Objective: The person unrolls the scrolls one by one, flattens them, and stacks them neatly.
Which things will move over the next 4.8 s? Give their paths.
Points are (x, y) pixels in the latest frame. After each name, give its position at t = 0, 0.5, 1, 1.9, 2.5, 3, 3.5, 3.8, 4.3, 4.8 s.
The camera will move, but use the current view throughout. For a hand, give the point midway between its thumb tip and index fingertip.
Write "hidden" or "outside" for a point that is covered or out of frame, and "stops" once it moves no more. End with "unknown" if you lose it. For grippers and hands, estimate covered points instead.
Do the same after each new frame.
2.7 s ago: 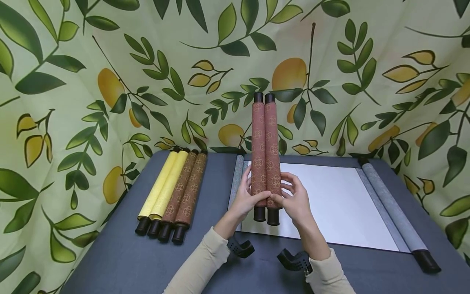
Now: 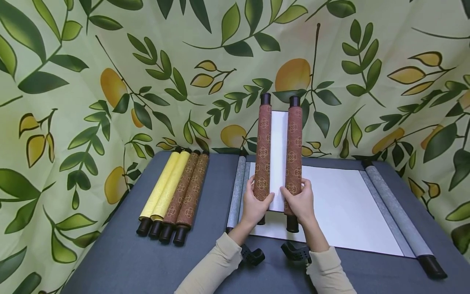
left hand: (268, 184) (266, 184) (264, 185) (261, 182) (262, 184) (258, 182) (254, 180) stops
right hand: (292, 184) (294, 181) (302, 184) (298, 184) (305, 186) (306, 183) (311, 183) (313, 182) (312, 183) (316, 184)

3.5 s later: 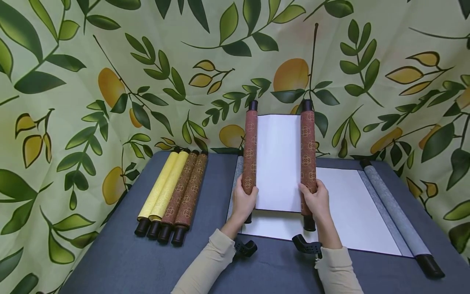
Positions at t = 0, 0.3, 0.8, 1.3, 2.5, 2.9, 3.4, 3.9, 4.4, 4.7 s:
left hand: (252, 180) (253, 179) (253, 181) (252, 183) (248, 177) (248, 178) (245, 177) (241, 176) stops
right hand: (309, 183) (311, 182) (310, 183) (314, 184) (320, 180) (317, 181) (319, 183) (321, 180) (324, 182) (326, 182)

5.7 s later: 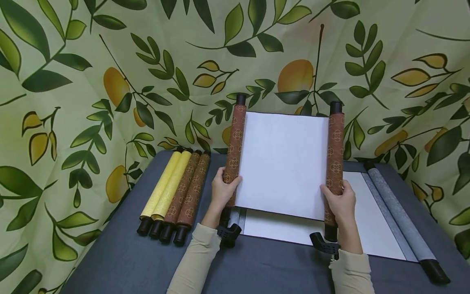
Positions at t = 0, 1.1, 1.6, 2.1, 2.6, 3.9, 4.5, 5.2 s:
reddish-brown patterned scroll: (284, 164) (282, 164) (281, 168) (282, 169) (282, 169) (280, 172) stops
left hand: (238, 173) (231, 170) (234, 173) (230, 172) (229, 174) (222, 173) stops
right hand: (334, 184) (340, 182) (338, 184) (339, 185) (341, 185) (347, 186) stops

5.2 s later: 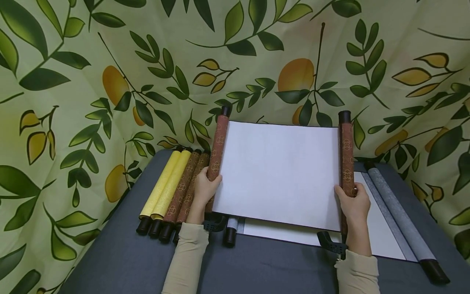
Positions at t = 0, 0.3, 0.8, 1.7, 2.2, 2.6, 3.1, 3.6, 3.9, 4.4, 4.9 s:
left hand: (218, 172) (217, 172) (216, 171) (214, 169) (216, 171) (213, 168) (209, 166) stops
right hand: (350, 187) (352, 188) (356, 186) (360, 187) (364, 185) (371, 185) (371, 184) (370, 186) (368, 190) (370, 191) (374, 190)

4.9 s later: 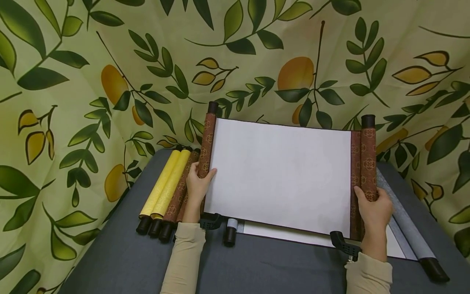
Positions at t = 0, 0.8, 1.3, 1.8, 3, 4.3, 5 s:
reddish-brown patterned scroll: (284, 176) (285, 178) (285, 176) (285, 169) (296, 179) (298, 199) (298, 200)
left hand: (209, 166) (207, 166) (206, 166) (206, 161) (215, 168) (223, 182) (225, 183)
right hand: (374, 189) (377, 190) (380, 187) (382, 174) (394, 182) (389, 204) (386, 201)

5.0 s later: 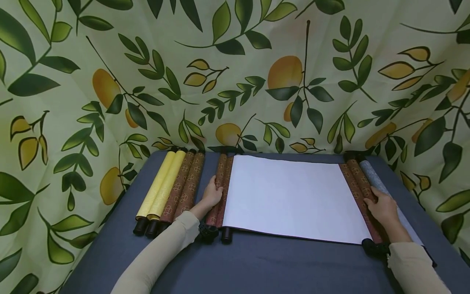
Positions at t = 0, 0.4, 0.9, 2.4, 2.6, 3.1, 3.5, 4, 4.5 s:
reddish-brown patterned scroll: (184, 187) (184, 187) (184, 187) (184, 187) (184, 187) (184, 187) (182, 188) (184, 187) (194, 185)
left hand: (220, 181) (222, 182) (219, 183) (169, 187) (170, 189) (172, 191) (175, 192) (177, 194) (187, 193)
right hand: (376, 194) (375, 194) (373, 193) (214, 208) (197, 215) (187, 217) (183, 219) (185, 215) (200, 210)

